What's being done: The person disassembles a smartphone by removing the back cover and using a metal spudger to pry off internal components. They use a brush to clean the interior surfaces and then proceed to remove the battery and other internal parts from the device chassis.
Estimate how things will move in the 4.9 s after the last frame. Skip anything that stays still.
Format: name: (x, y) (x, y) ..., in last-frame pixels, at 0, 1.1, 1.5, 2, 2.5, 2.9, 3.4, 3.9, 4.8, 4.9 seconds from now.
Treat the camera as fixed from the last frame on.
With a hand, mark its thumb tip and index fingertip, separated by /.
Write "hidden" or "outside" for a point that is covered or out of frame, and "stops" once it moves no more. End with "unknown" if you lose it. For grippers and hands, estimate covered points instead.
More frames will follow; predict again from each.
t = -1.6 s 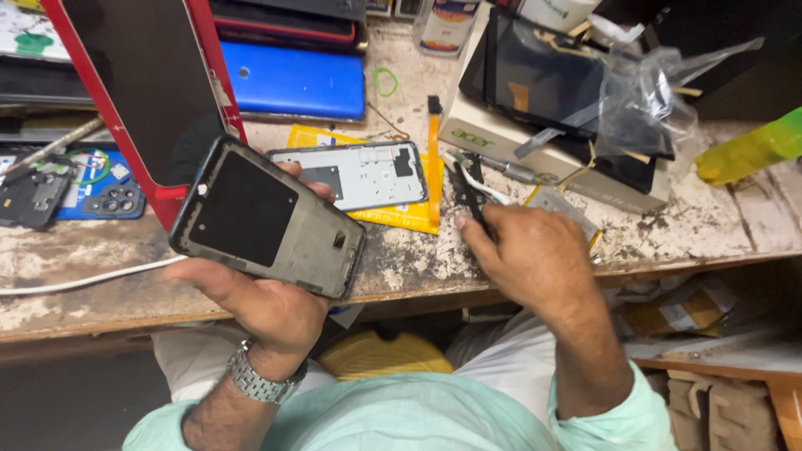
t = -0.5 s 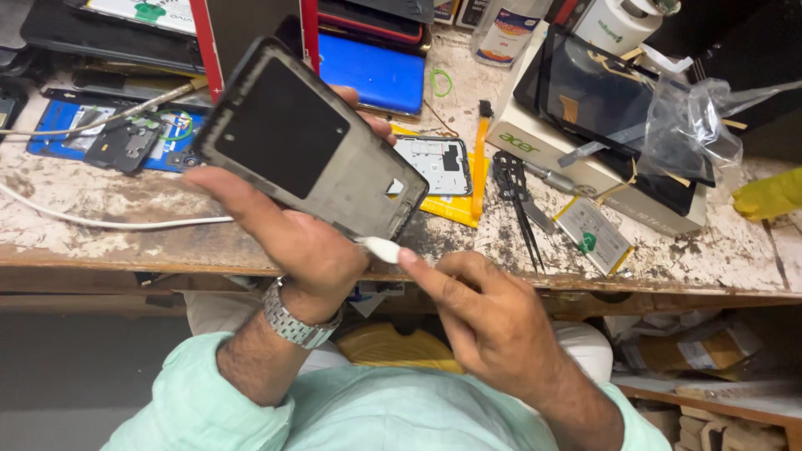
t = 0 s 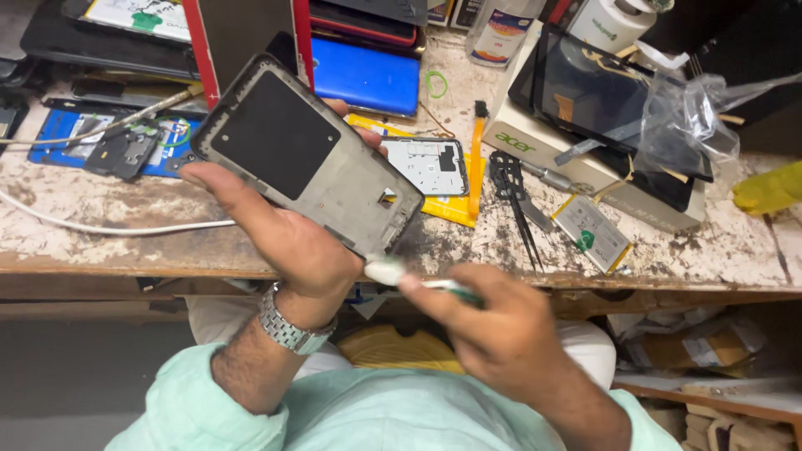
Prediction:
gray smartphone chassis with black pad: (309, 159) (318, 159) (324, 159) (328, 152) (343, 180) (352, 198) (363, 201) (369, 211) (379, 221) (377, 221)
white and green toothbrush: (441, 287) (472, 212) (416, 267) (462, 227) (525, 184) (516, 183) (551, 191) stops
left hand: (171, 165)/(295, 109) (188, 154)/(306, 109) (200, 156)/(308, 103) (210, 141)/(313, 101) (245, 128)/(358, 117) (263, 129)/(374, 129) (289, 128)/(388, 138) (307, 135)/(389, 143) (305, 135)/(411, 165) (300, 132)/(408, 155)
right hand: (464, 292)/(438, 275) (485, 272)/(466, 222) (459, 307)/(427, 250) (487, 263)/(478, 228) (526, 188)/(528, 174) (531, 193)/(530, 171) (464, 248)/(472, 213) (393, 315)/(383, 214) (418, 251)/(431, 166) (460, 262)/(463, 169)

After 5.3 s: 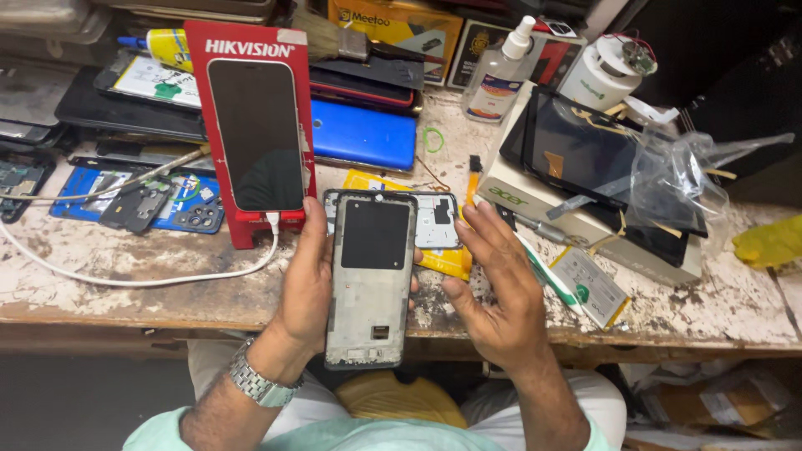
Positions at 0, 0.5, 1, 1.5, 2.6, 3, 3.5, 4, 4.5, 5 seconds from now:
gray smartphone chassis with black pad: (371, 279) (373, 281) (368, 277) (368, 278) (390, 304) (392, 302) (469, 249) (452, 273) (450, 269) (448, 263)
black tweezers: hidden hidden (516, 268) (576, 269) (503, 280) (537, 293) (525, 342) (526, 342) (507, 343) (507, 335)
left hand: (306, 203)/(404, 225) (306, 205)/(400, 221) (302, 204)/(397, 214) (309, 202)/(400, 220) (349, 226)/(422, 216) (353, 227)/(426, 239) (480, 241)/(429, 179) (446, 203)/(441, 182) (444, 199)/(435, 174) (439, 200)/(438, 182)
right hand: (441, 280)/(460, 225) (441, 283)/(451, 254) (507, 282)/(529, 253) (580, 255)/(585, 216) (477, 262)/(483, 246) (514, 258)/(499, 239) (478, 304)/(493, 275) (482, 315)/(485, 278) (467, 322)/(479, 284) (467, 313)/(476, 283)

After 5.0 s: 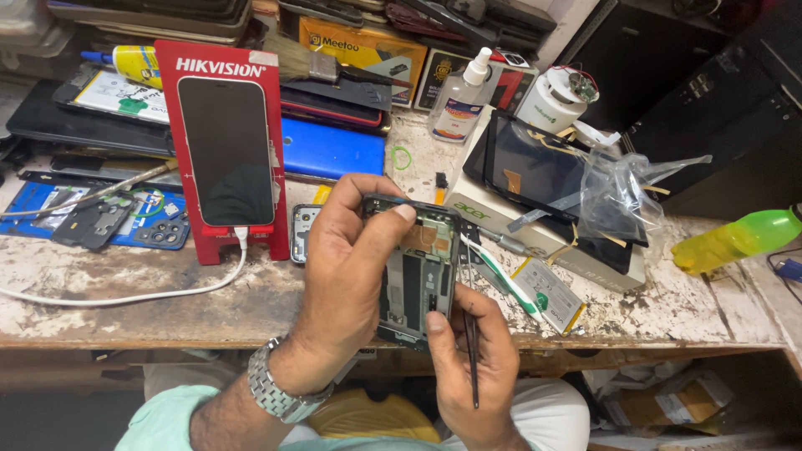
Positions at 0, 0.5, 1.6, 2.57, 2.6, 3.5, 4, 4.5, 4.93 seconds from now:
gray smartphone chassis with black pad: (414, 269) (418, 258) (382, 292) (377, 291) (376, 291) (374, 292) stops
black tweezers: (471, 336) (468, 355) (480, 251) (448, 262) (447, 262) (440, 258) (443, 258) (442, 262) (448, 264)
left hand: (403, 209)/(401, 193) (429, 284)/(362, 197) (346, 236)/(425, 261) (340, 234)/(409, 249) (340, 233)/(409, 248) (344, 236)/(409, 255) (345, 234)/(411, 257) (347, 236)/(414, 264) (350, 235)/(414, 256)
right hand: (434, 318)/(441, 288) (435, 313)/(453, 284) (454, 237)/(460, 219) (412, 241)/(417, 228) (412, 240)/(416, 227) (401, 238)/(404, 225) (404, 238)/(408, 223) (401, 246)/(401, 234) (404, 247)/(405, 235)

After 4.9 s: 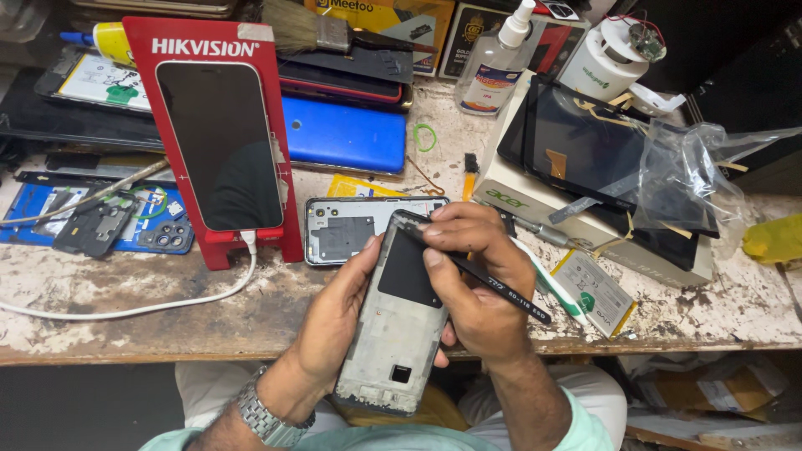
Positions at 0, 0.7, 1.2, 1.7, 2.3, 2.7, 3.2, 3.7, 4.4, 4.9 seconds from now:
gray smartphone chassis with black pad: (396, 312) (395, 313) (392, 309) (390, 310) (390, 309) (393, 307) (391, 302) (389, 304) (400, 321) (427, 274)
black tweezers: (484, 278) (480, 293) (464, 317) (461, 316) (464, 319) (456, 334) (448, 345) (441, 348) (509, 338) (569, 283)
left hand: (368, 239)/(442, 263) (366, 243)/(431, 248) (367, 240)/(423, 244) (368, 240)/(420, 243) (368, 240)/(415, 245) (366, 238)/(411, 240) (361, 236)/(407, 240) (362, 238)/(408, 240) (383, 264)/(446, 282) (265, 245)/(416, 251)
right hand: (431, 255)/(433, 243) (429, 272)/(431, 264) (415, 298)/(416, 292) (413, 298)/(414, 292) (414, 302)/(416, 296) (407, 324)/(406, 318) (402, 328)/(398, 326) (394, 325)/(394, 328) (463, 307)/(467, 298) (514, 267)/(539, 243)

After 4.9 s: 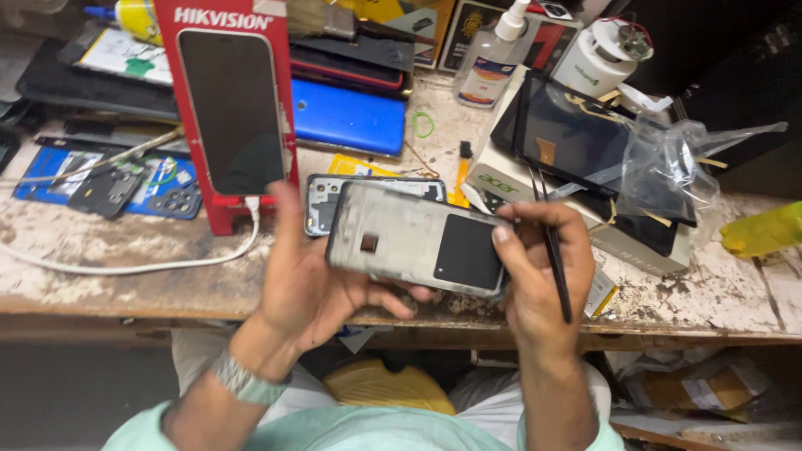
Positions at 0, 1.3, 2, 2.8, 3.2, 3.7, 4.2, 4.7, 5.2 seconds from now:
gray smartphone chassis with black pad: (420, 238) (373, 264) (373, 265) (377, 268) (375, 267) (377, 265) (378, 268) (376, 270) (383, 276)
black tweezers: (551, 248) (502, 318) (461, 311) (460, 311) (462, 309) (468, 307) (476, 317) (468, 311) (445, 281)
left hand: (271, 191)/(411, 210) (375, 255)/(396, 223) (377, 259)/(395, 228) (380, 261)/(397, 232) (379, 260)/(396, 232) (383, 263)/(398, 233) (383, 265)/(398, 235) (382, 269)/(397, 237) (386, 276)/(397, 256)
right hand: (502, 233)/(525, 210) (449, 270)/(452, 249) (423, 279)/(423, 258) (423, 274)/(419, 258) (421, 275)/(418, 256) (423, 272)/(422, 254) (435, 285)/(435, 267) (425, 279)/(425, 259) (408, 254)/(406, 234)

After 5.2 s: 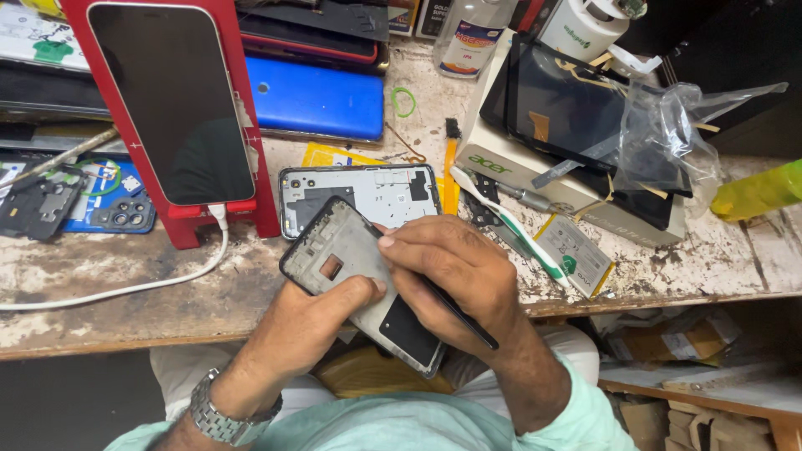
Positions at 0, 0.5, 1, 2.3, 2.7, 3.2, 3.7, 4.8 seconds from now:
gray smartphone chassis with black pad: (367, 284) (371, 295) (372, 315) (372, 324) (370, 328) (355, 313) (366, 308) (343, 325)
black tweezers: (439, 293) (431, 282) (431, 255) (408, 291) (466, 265) (517, 271) (510, 266) (435, 270)
left hand: (371, 286)/(381, 260) (375, 293)/(384, 271) (368, 306)/(385, 272) (357, 304)/(379, 282) (364, 298)/(391, 280) (323, 248)/(406, 228) (326, 244)/(424, 218) (303, 200)/(399, 279)
right hand: (394, 264)/(392, 246) (385, 250)/(381, 232) (379, 251)/(377, 239) (340, 293)/(334, 278) (407, 262)/(405, 248) (474, 250)/(482, 229) (472, 249)/(473, 231) (365, 252)/(365, 240)

